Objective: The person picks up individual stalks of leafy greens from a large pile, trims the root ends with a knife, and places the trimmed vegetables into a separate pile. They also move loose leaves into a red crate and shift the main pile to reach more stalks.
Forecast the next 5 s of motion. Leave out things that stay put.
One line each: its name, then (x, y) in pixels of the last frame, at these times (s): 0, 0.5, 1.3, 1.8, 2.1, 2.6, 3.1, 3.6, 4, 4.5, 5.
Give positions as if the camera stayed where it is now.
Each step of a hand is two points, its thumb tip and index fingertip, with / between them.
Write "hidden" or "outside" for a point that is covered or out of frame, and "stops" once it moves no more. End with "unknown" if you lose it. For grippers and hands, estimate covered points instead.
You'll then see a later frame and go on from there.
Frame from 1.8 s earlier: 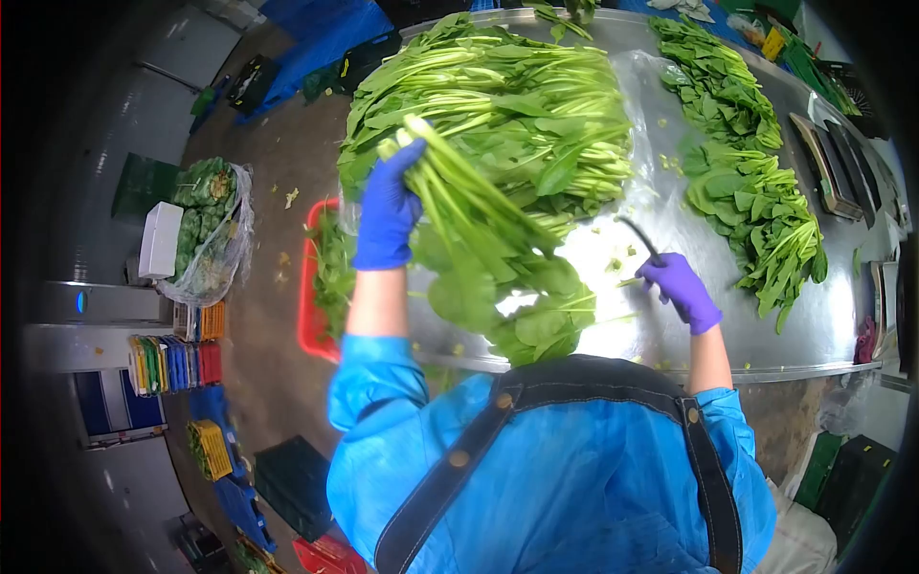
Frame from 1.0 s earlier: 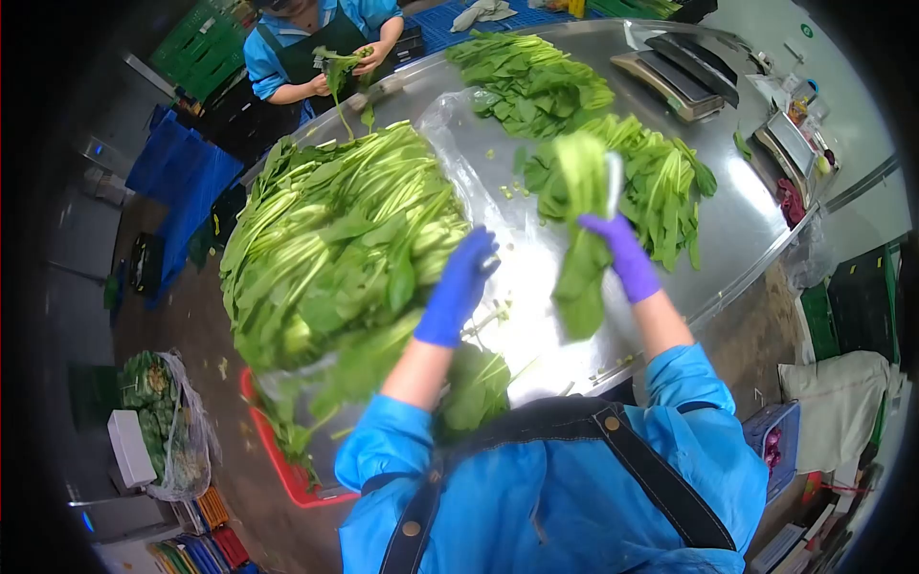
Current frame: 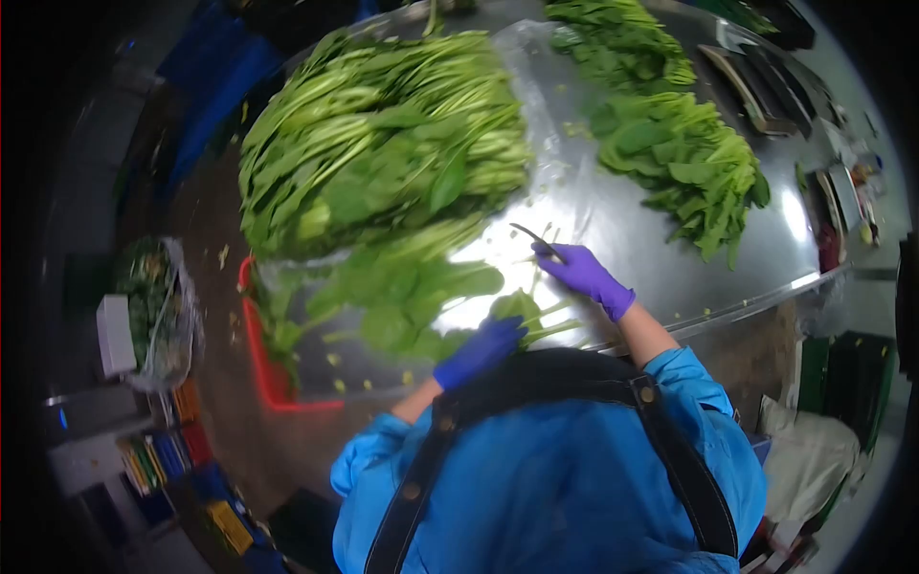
curved knife with wooden handle: (546, 248) (538, 254) (519, 250) (493, 272) (512, 272) (532, 256) (550, 241) (512, 257) (535, 250) (533, 250) (556, 246)
bunch of leafy green stalks: (409, 265) (409, 265) (409, 265) (409, 265) (409, 265) (409, 265) (402, 263) (444, 307) (438, 321) (419, 320) (402, 285)
heap of loose leaves: (503, 324) (472, 342) stops
left hand: (512, 346)/(520, 326) (482, 282)/(486, 265) (452, 322)/(443, 291) (478, 304)/(472, 282) (456, 301)/(456, 286) (446, 296)/(435, 284) (457, 235)/(455, 219) (481, 280)/(468, 251) (466, 296)/(465, 278) (437, 282)/(416, 257) (322, 228)/(344, 199)
right hand: (544, 263)/(541, 246) (529, 272)/(528, 257) (515, 278)/(507, 260) (497, 277)/(478, 261) (521, 286)/(509, 270) (503, 282)/(504, 281) (526, 253)/(519, 251) (514, 259)/(502, 236) (516, 266)/(506, 251) (506, 273)/(496, 267) (540, 259)/(539, 251)

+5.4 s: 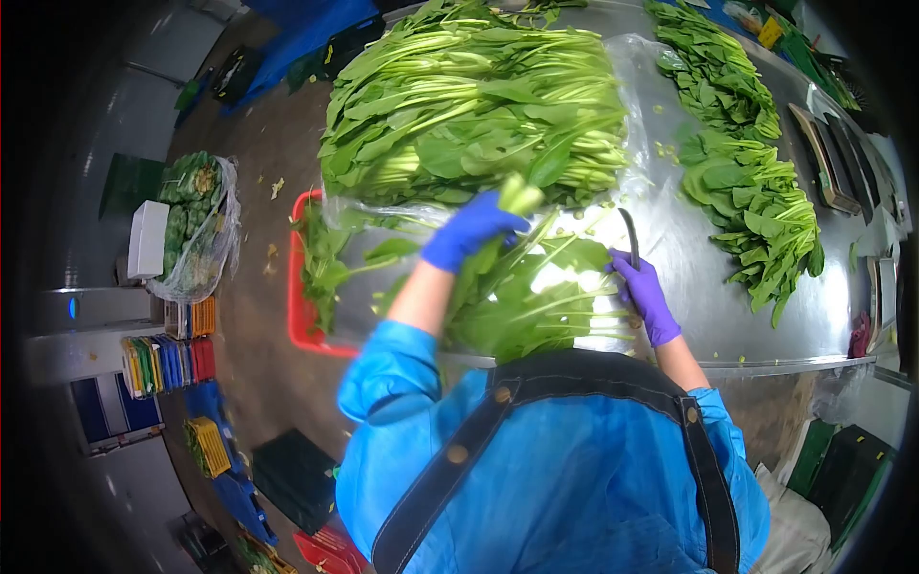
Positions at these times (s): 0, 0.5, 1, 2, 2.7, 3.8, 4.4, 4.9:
curved knife with wooden handle: (635, 253) (609, 249) (626, 243) hidden (673, 174) (663, 208) (657, 255) (638, 261)
bunch of leafy green stalks: (481, 258) (508, 280) (503, 255) (768, 224) (757, 220) stops
bunch of leafy green stalks: hidden hidden hidden hidden (520, 160) (527, 208) (537, 244) (543, 244)
heap of loose leaves: (538, 316) (538, 316) (538, 316) (523, 291) (329, 254) (364, 252) stops
left hand: (521, 219)/(526, 210) (562, 253)/(553, 230) (510, 203)/(511, 174) (600, 331)/(627, 306) (442, 216)/(441, 201) (562, 252)/(574, 222) (603, 281)/(611, 266) (615, 273)/(619, 256)
right hand: (618, 260)/(612, 253) (609, 260)/(606, 241) (600, 249)/(593, 245) (781, 190)/(805, 204) (655, 182)/(653, 170) (645, 218)/(646, 205) (640, 261)/(639, 251) (641, 272)/(639, 250)

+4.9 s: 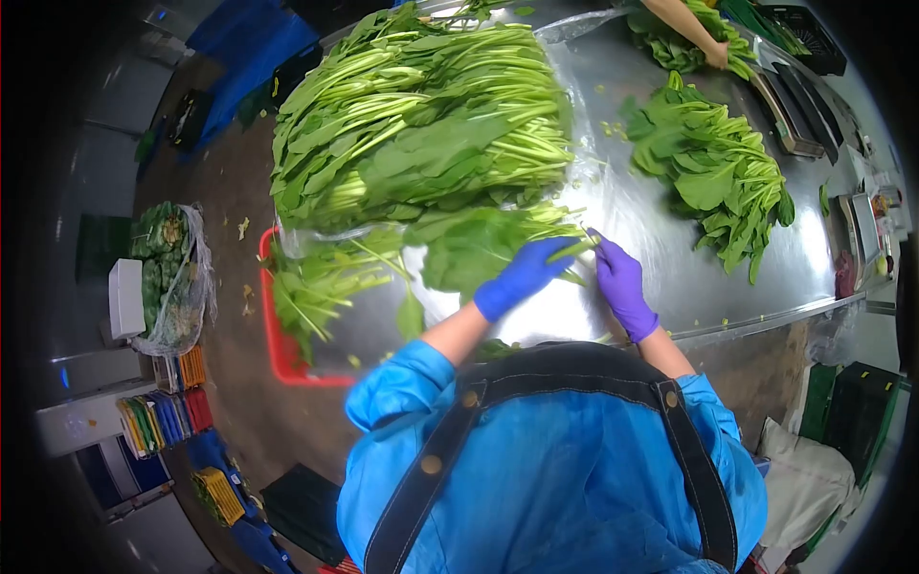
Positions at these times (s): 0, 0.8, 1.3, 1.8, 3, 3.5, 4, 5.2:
curved knife with wooden handle: (596, 244) (637, 248) (629, 252) (620, 252) (602, 255) (597, 251) (594, 255) (599, 263)
bunch of leafy green stalks: (495, 244) (488, 247) (482, 245) (492, 249) (481, 270) (520, 277) (519, 285) (530, 288)
left hand: (574, 260)/(576, 242) (473, 245)/(466, 232) (560, 272)/(562, 249) (589, 276)/(586, 256) (515, 249)/(514, 239) (569, 266)/(565, 247) (561, 272)/(559, 253) (573, 281)/(574, 263)
right hand: (601, 254)/(595, 232) (614, 245)/(598, 247) (603, 250)/(595, 242) (623, 266)/(621, 244) (601, 265)/(598, 254) (601, 261)/(597, 246) (600, 267)/(592, 255) (596, 265)/(594, 238)

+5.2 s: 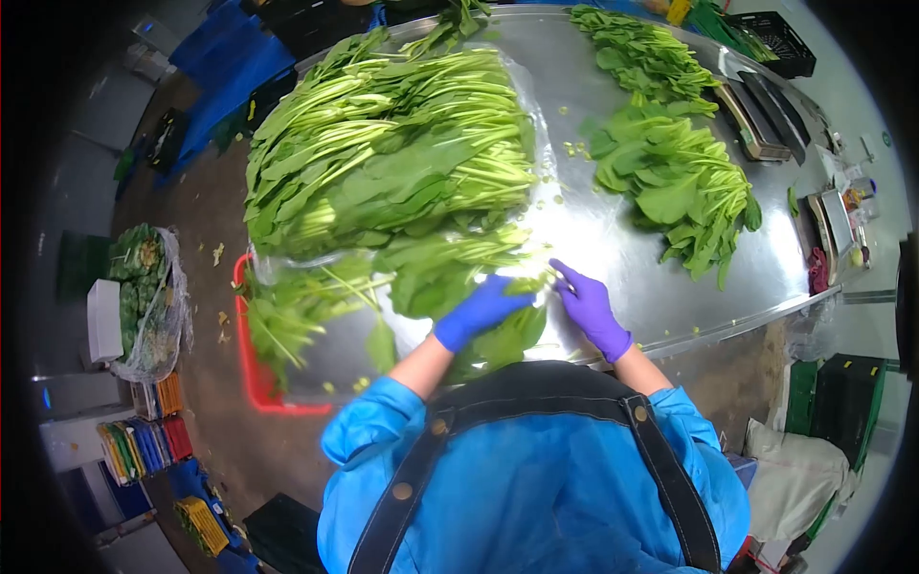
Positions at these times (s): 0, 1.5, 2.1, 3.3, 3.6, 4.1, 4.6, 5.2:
curved knife with wooden handle: (563, 281) (578, 275) (543, 230) (550, 285) (575, 272) (548, 272) (582, 249) (569, 253)
bunch of leafy green stalks: (495, 309) (501, 317) (444, 280) (490, 324) (483, 327) (430, 308) (383, 289) (367, 289)
left hand: (538, 299)/(538, 282) (531, 307)/(533, 282) (468, 255)/(461, 247) (525, 310)/(522, 289) (510, 300)/(503, 275) (442, 276)/(440, 263) (347, 248)/(347, 230) (294, 247)/(304, 231)
right hand: (560, 283)/(557, 257) (548, 277)/(541, 277) (531, 233)/(531, 228) (565, 292)/(552, 266) (555, 283)/(551, 265) (521, 290)/(514, 275) (558, 271)/(553, 257) (556, 266)/(565, 243)

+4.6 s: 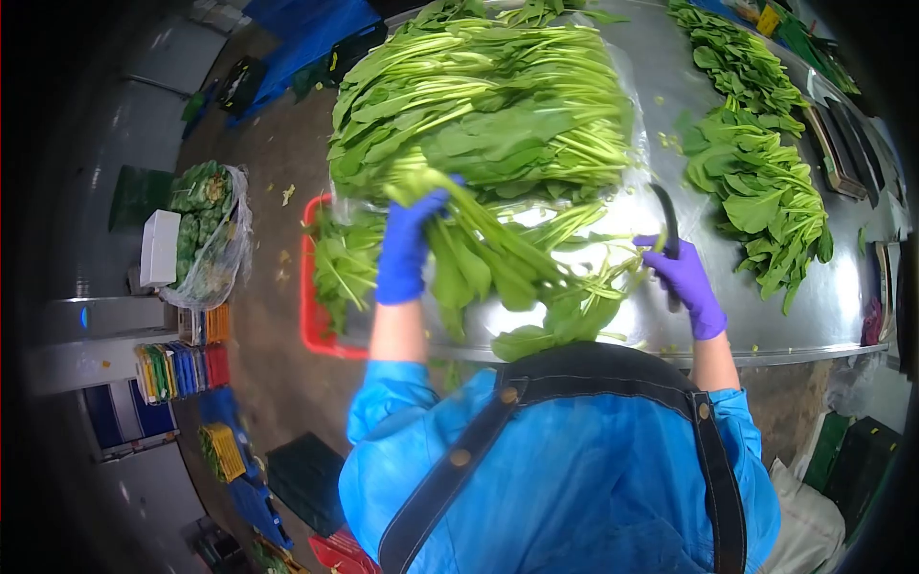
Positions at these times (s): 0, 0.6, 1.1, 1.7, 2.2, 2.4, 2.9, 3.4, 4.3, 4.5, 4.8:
curved knife with wooden handle: (671, 240) (655, 242) (647, 255) (637, 236) (607, 244) (632, 255) (600, 253) (590, 243) (617, 232) (618, 235) (623, 243)
bunch of leafy green stalks: (474, 241) (453, 240) (525, 237) (543, 267) (561, 284) (541, 286) (523, 288) (500, 290) (448, 252) (506, 277) (557, 285)
left hand: (443, 194)/(444, 177) (384, 187)/(395, 173) (594, 238)/(583, 224) (590, 273)/(591, 251) (607, 287)/(603, 254) (588, 285)/(585, 253) (572, 295)/(569, 268) (541, 283)/(529, 261) (456, 205)/(458, 190) (557, 275)/(562, 234) (585, 283)/(586, 251)
right hand: (645, 256)/(641, 242) (641, 252)/(652, 231) (637, 264)/(645, 248) (617, 248)/(614, 241) (626, 253)/(616, 217) (633, 260)/(624, 230) (578, 269)/(580, 262) (568, 265)/(577, 260) (614, 248)/(610, 233) (606, 251)/(600, 241) (618, 246)/(611, 221)

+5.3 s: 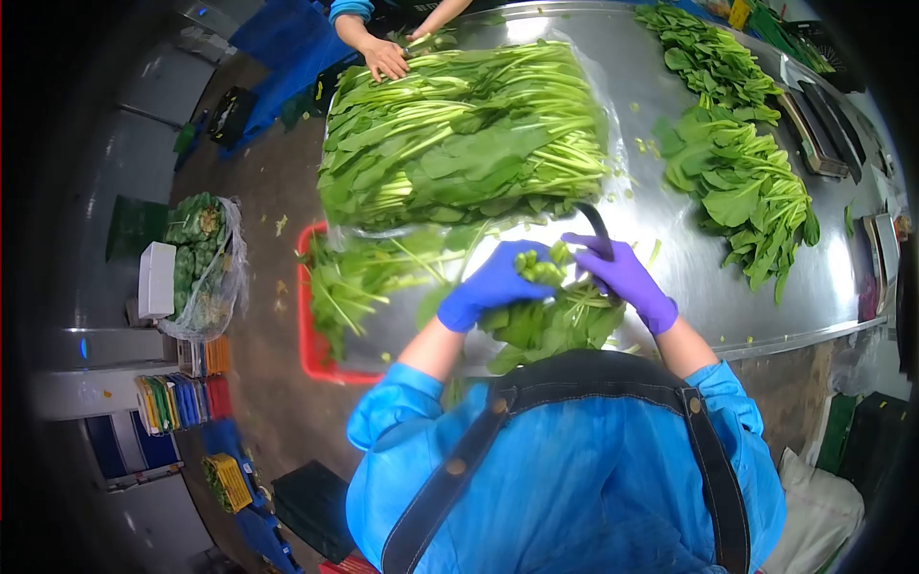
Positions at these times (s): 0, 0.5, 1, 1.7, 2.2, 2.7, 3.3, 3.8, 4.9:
curved knife with wooden handle: (605, 245) (604, 224) (616, 286) (653, 240) (606, 207) (716, 210) (801, 241) (840, 261) (796, 315)
bunch of leafy green stalks: (531, 298) (524, 280) (460, 289) (486, 283) (566, 234) (685, 235) (776, 252) (782, 270) (782, 270)
heap of loose leaves: (577, 324) (577, 324) (577, 324) (577, 324) (577, 324) (577, 324) (577, 324) (537, 297) (426, 270)
left hand: (549, 292)/(555, 264) (537, 253)/(539, 222) (468, 251)/(471, 216) (502, 247)/(502, 212) (550, 173)/(552, 158) (615, 182)/(621, 171) (537, 236)/(551, 231) (618, 330)/(637, 300) (515, 301)/(525, 288)
right hand: (583, 258)/(575, 244) (579, 235)/(568, 228) (609, 296)/(611, 293) (635, 242)/(630, 234) (583, 245)/(590, 193) (686, 223)/(679, 207) (788, 242)/(794, 243) (829, 251)/(830, 255) (784, 304)/(781, 313)

